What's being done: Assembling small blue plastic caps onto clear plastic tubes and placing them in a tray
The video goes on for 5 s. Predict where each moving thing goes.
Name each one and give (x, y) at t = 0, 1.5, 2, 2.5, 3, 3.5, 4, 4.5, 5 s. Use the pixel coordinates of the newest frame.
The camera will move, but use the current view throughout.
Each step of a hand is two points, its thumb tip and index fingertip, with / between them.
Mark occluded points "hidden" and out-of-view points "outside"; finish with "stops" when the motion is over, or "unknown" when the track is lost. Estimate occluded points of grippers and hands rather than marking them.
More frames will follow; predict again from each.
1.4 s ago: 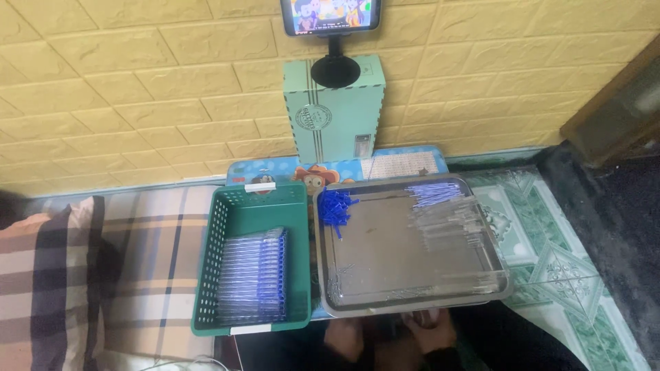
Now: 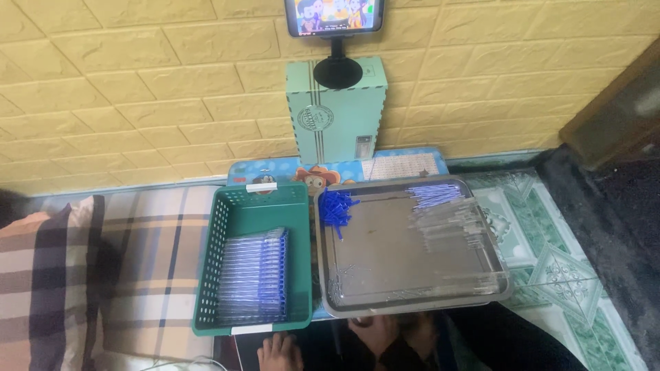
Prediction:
left hand: (294, 351)/(294, 339) (297, 348)/(295, 338) (296, 346)/(295, 338) (309, 349)/(307, 354) (315, 346)/(313, 357) (331, 341)/(328, 348) (353, 310)/(358, 296) (371, 271)/(373, 260) (380, 267)/(375, 254)

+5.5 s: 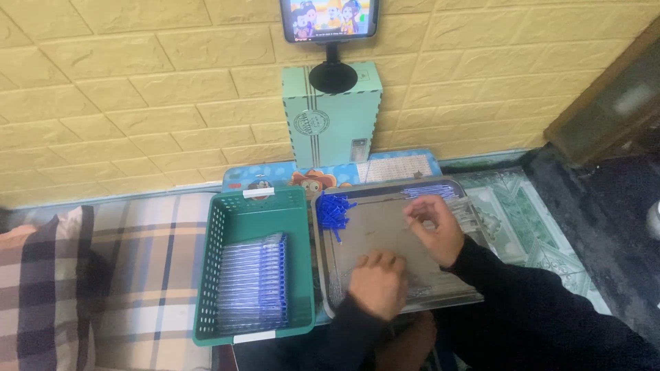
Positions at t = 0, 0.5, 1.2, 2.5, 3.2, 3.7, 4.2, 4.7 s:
clear plastic pen tube: hidden hidden hidden hidden hidden hidden (372, 244) (339, 245)
left hand: (402, 277)/(400, 263) (431, 259)/(430, 253) (424, 263)/(418, 249) (420, 257)/(413, 248) (426, 254)/(420, 250) (431, 258)/(425, 246) (346, 265)/(342, 254) (326, 265)/(328, 254)
right hand: (409, 223)/(414, 205) (418, 218)/(424, 201) (409, 241)/(417, 230) (413, 251)/(421, 239) (415, 255)/(422, 239) (420, 256)/(428, 240) (392, 283)/(390, 272) (373, 298)/(364, 285)

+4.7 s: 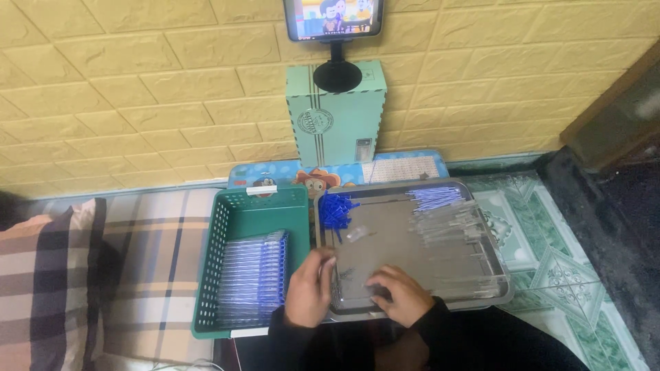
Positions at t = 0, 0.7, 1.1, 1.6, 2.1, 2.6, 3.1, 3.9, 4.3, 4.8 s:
clear plastic pen tube: (344, 246) (340, 269) (346, 273) (346, 273) (348, 276) stops
left hand: (331, 266)/(333, 255) (342, 279)/(341, 262) (346, 286)/(355, 262) (347, 286)/(355, 263) (349, 288)/(356, 269) (349, 289)/(355, 269) (348, 291)/(356, 272) stops
right hand: (378, 301)/(369, 287) (387, 304)/(383, 301) (394, 307)/(384, 303) (396, 306)/(386, 304) (393, 302)/(387, 298) (392, 298)/(386, 294) (394, 297)/(387, 291) (392, 298)/(384, 293) (389, 299)/(381, 291) (386, 300)/(380, 296)

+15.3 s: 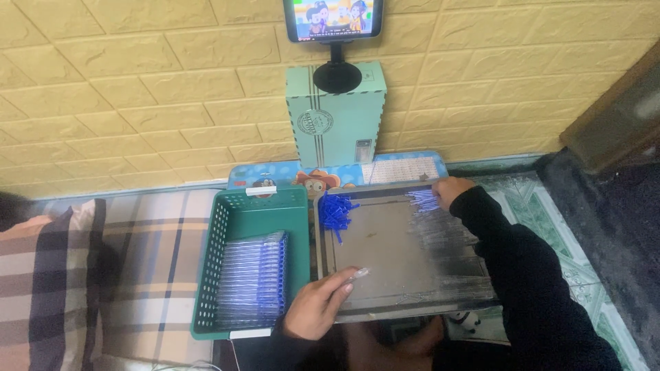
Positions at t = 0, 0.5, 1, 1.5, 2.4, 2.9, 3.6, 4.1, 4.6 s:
blue ink refill: hidden (439, 196) (419, 230) (399, 246) (379, 260) (347, 281) stops
left hand: (348, 288)/(356, 271) (346, 289)/(355, 271) (342, 288)/(342, 275) (342, 288)/(344, 276) (345, 292)/(350, 280) stops
right hand: (443, 199)/(440, 196) (448, 201)/(446, 195) (439, 238)/(433, 229) (418, 249)/(411, 246) (409, 257)/(398, 253) (380, 248)/(368, 230) (351, 226)/(352, 219) (358, 225)/(354, 219) (369, 237)/(359, 227)

